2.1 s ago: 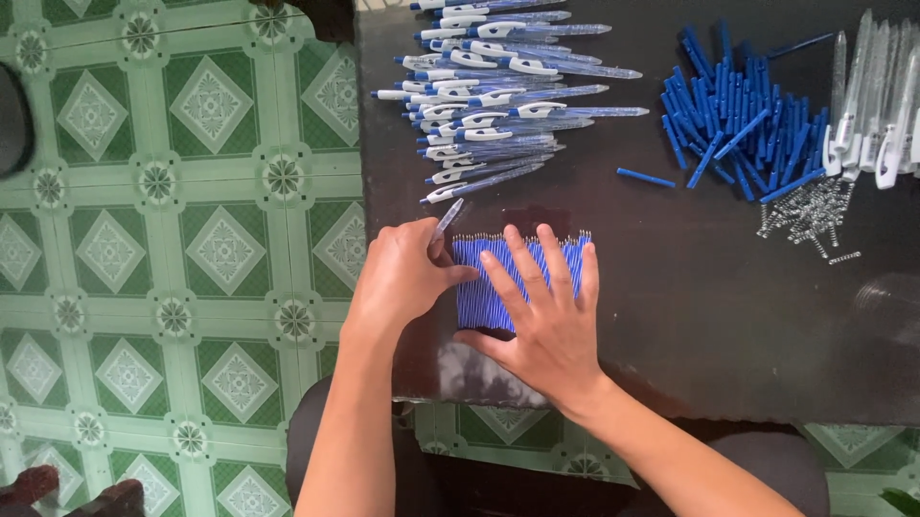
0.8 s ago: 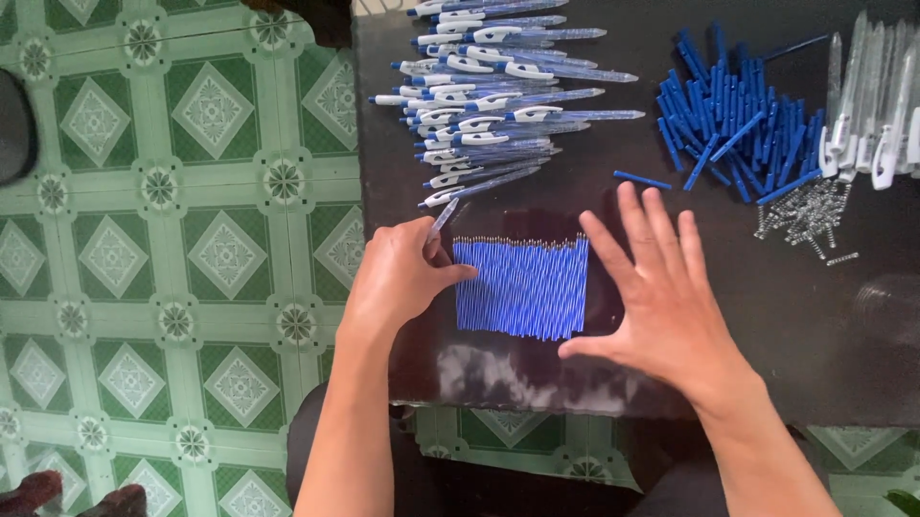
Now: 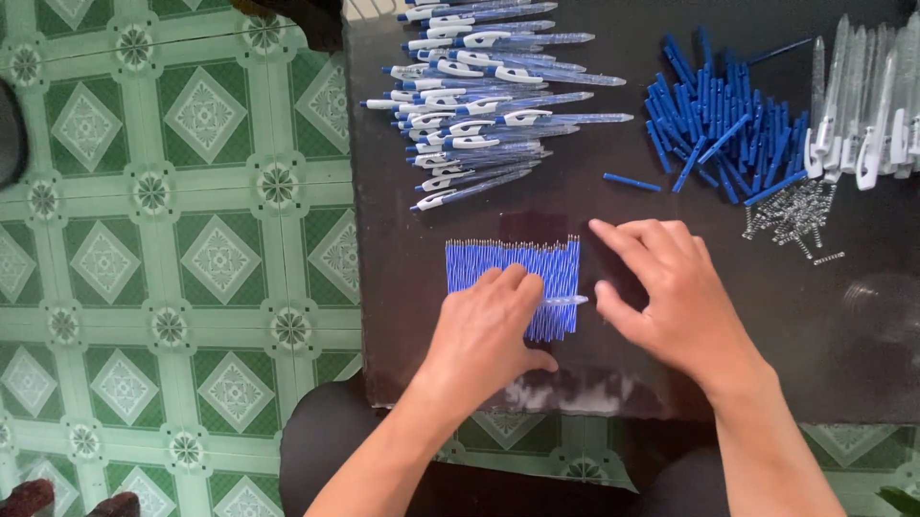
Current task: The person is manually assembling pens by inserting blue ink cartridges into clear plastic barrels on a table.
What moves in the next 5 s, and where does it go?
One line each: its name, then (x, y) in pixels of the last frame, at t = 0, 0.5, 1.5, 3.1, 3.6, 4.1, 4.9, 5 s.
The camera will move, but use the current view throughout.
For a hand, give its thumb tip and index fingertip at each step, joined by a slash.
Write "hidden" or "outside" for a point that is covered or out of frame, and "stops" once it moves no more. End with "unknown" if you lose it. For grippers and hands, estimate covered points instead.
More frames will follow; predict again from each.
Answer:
clear pen barrel with white clip: (546, 302) (546, 300) (547, 300) (520, 265) hidden hidden hidden hidden
clear pen with white clip: (470, 190) (470, 190) (470, 190) (470, 190) (470, 190) (469, 205) (508, 240) (509, 240)
left hand: (555, 368)/(524, 315) (553, 352)/(523, 313) (560, 349)/(525, 310) (519, 261)/(555, 277) (472, 193)/(460, 162) (450, 219)/(449, 203) (528, 255)/(526, 239) (530, 253)/(526, 239)
right hand: (603, 286)/(594, 227) (607, 277)/(572, 241) (583, 293)/(567, 244) (530, 321)/(545, 274) (810, 204)/(818, 197) outside (572, 272)/(566, 307) (571, 271)/(569, 290)

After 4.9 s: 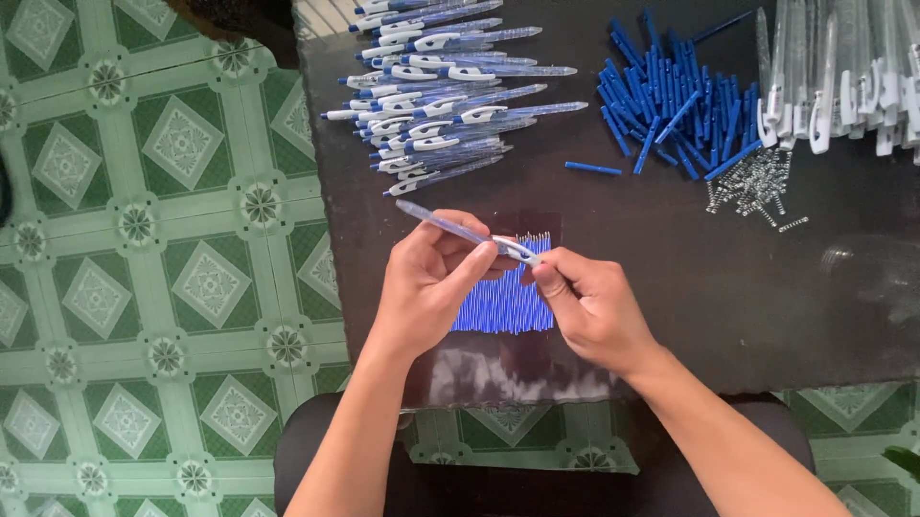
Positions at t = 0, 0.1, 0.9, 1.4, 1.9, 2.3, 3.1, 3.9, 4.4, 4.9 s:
clear pen with white clip: (471, 236) (473, 235) (384, 201) (427, 235) (476, 248) (420, 222) (423, 234) (548, 295) (474, 251) (476, 227)
thin blue ink cartridge: hidden hidden (510, 247) (528, 269) (547, 268) (756, 179) (588, 248) hidden hidden hidden
blue plastic plunger tube: hidden hidden hidden hidden hidden hidden hidden hidden (526, 239) (714, 4)
left hand: (492, 248)/(489, 233) (494, 247)/(490, 233) (402, 202)/(410, 192) (482, 229)/(484, 223) (536, 288)/(525, 281) (483, 227)/(485, 239) (486, 226)/(488, 217) (579, 308)/(575, 285) (530, 252)/(520, 231) (479, 225)/(510, 217)
right hand: (538, 261)/(537, 296) (537, 260)/(538, 280) (538, 262)/(519, 267) (540, 270)/(520, 271) (531, 304)/(522, 268) (693, 225)/(736, 186) (599, 271)/(593, 250) (640, 254)/(549, 206) (557, 255)/(550, 243) (634, 197)/(629, 196)

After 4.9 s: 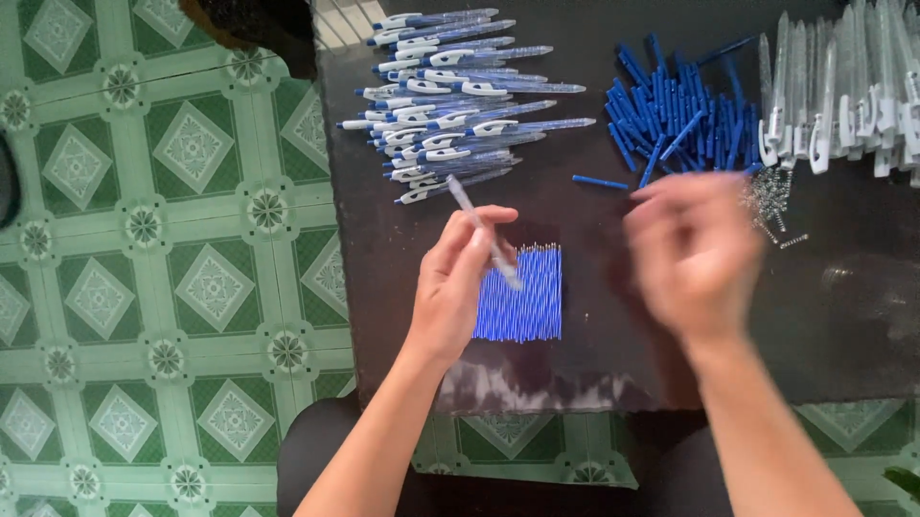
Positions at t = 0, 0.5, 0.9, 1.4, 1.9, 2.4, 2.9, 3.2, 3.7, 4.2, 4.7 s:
clear pen with white clip: hidden (450, 185) (437, 198) (487, 234) (488, 233) (475, 229) (392, 220) (399, 219) (500, 266) (442, 231) (462, 247)
thin blue ink cartridge: hidden hidden hidden hidden hidden hidden (530, 255) (548, 273) (555, 279) (761, 196) (543, 280)
left hand: (487, 231)/(517, 224) (430, 202)/(420, 171) (417, 199)/(421, 190) (495, 238)/(496, 220) (480, 227)/(484, 219) (462, 214)/(464, 212) (427, 208)/(438, 197) (467, 216)/(473, 221) (548, 301)/(538, 301) (498, 231)/(504, 233) (518, 251)/(526, 242)
right hand: (639, 207)/(634, 207) (913, 157)/(905, 153) outside/(905, 186) (549, 268)/(539, 303) (544, 272)/(542, 306) (538, 281)/(525, 284) (553, 275)/(528, 272) (558, 277)/(537, 287) (546, 315)/(537, 276) (689, 223)/(723, 189) (547, 279)/(526, 296)

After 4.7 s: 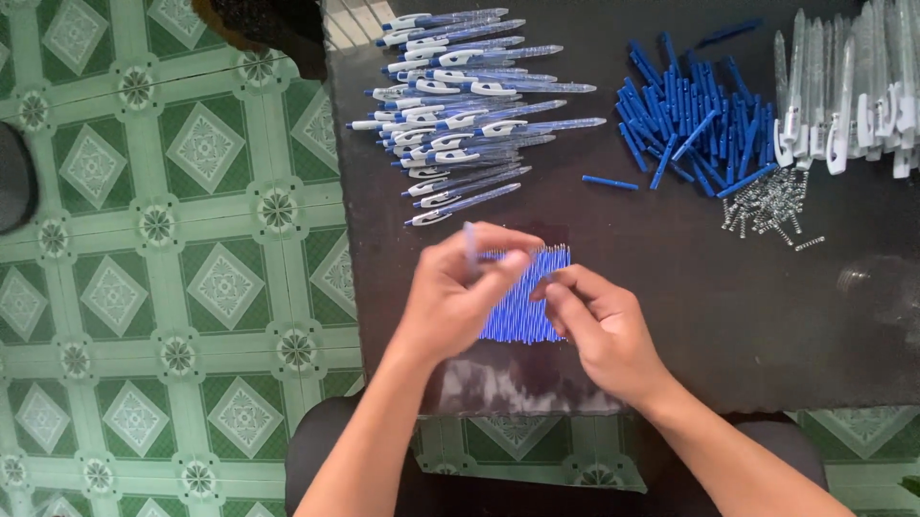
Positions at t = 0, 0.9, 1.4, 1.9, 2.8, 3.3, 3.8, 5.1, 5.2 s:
clear pen with white clip: (471, 251) (417, 234) (421, 235) (537, 295) (435, 240) (512, 244) hidden hidden hidden
clear pen with white clip: (464, 204) (464, 204) (464, 204) (464, 204) (464, 204) (464, 204) (458, 210) (484, 236) (473, 234)
thin blue ink cartridge: (552, 284) (593, 284) (569, 286) hidden hidden hidden hidden hidden hidden
left hand: (527, 255)/(536, 246) (453, 210)/(472, 208) (455, 211)/(475, 209) (580, 306)/(576, 291) (423, 215)/(459, 206) (497, 228)/(525, 193) (439, 222)/(445, 206) (488, 236)/(492, 238) (477, 229)/(479, 234)
right hand: (556, 284)/(535, 301) (596, 292)/(604, 298) (579, 302)/(578, 304) (622, 283)/(568, 228) (739, 142)/(756, 153) (558, 276)/(548, 260) outside (553, 270)/(548, 274) (555, 267)/(549, 271)

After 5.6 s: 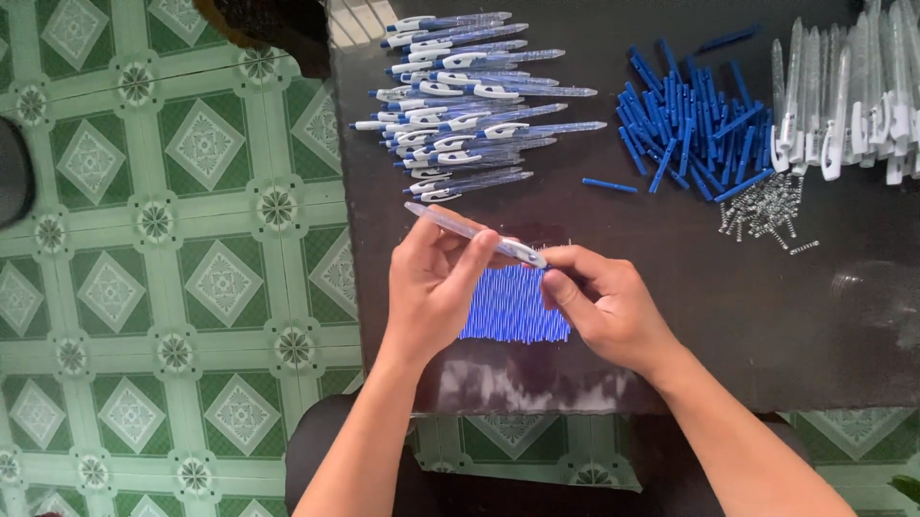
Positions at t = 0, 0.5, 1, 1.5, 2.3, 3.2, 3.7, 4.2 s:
clear pen with white clip: (476, 236) (398, 205) (469, 230) (425, 230) (479, 227) (538, 264) (435, 220) (565, 274)
thin blue ink cartridge: hidden (521, 258) (530, 257) (569, 224) hidden (573, 267) (575, 286) hidden
left hand: (490, 234)/(481, 239) (395, 201)/(413, 192) (513, 234)/(518, 227) (478, 222)/(478, 227) (511, 236)/(511, 258) (566, 291)/(561, 284) (476, 222)/(486, 220) (587, 302)/(581, 297)
right hand: (549, 271)/(528, 268) (557, 277)/(536, 272) (554, 280)/(531, 274) (582, 251)/(566, 255) (729, 224)/(742, 198) (555, 276)/(549, 269) (593, 269)/(594, 277) (657, 255)/(564, 216)

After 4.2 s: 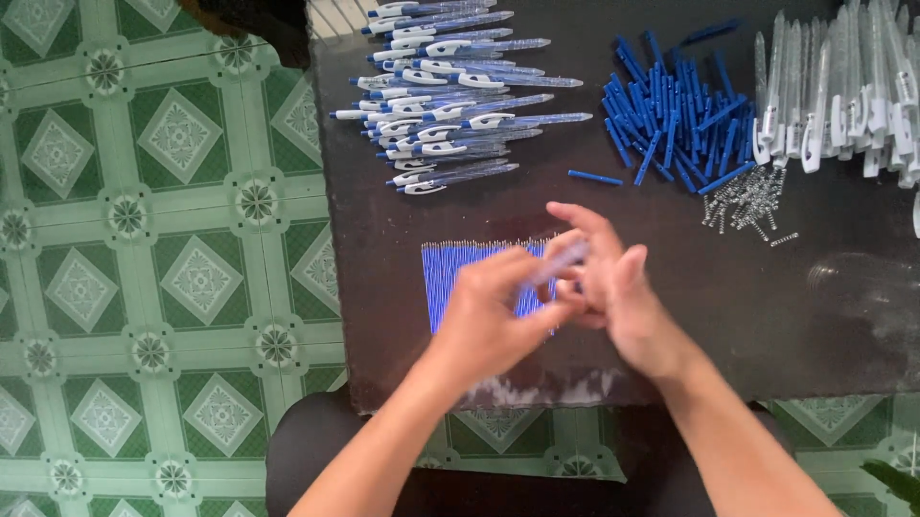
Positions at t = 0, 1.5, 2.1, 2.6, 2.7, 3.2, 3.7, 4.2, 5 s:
clear pen with white clip: (551, 267) (506, 226) hidden hidden hidden hidden hidden hidden hidden
clear pen with white clip: (460, 178) (460, 178) (457, 197) (465, 200) (466, 203) (470, 213) (472, 216) (466, 211) (459, 211)
left hand: (572, 296)/(566, 290) (512, 234)/(526, 210) (437, 204)/(442, 186) (483, 221)/(481, 197) (479, 219)/(474, 192) (483, 224)/(476, 209) (487, 229)/(482, 211) (483, 222)/(476, 208) (477, 219)/(462, 212)
right hand: (642, 248)/(549, 208) (562, 256)/(555, 252) outside/(904, 157) (546, 241)/(520, 256) (543, 236)/(519, 275) (533, 259)/(530, 277) (536, 263)/(524, 301) (525, 265)/(515, 281) (520, 278)/(507, 271)

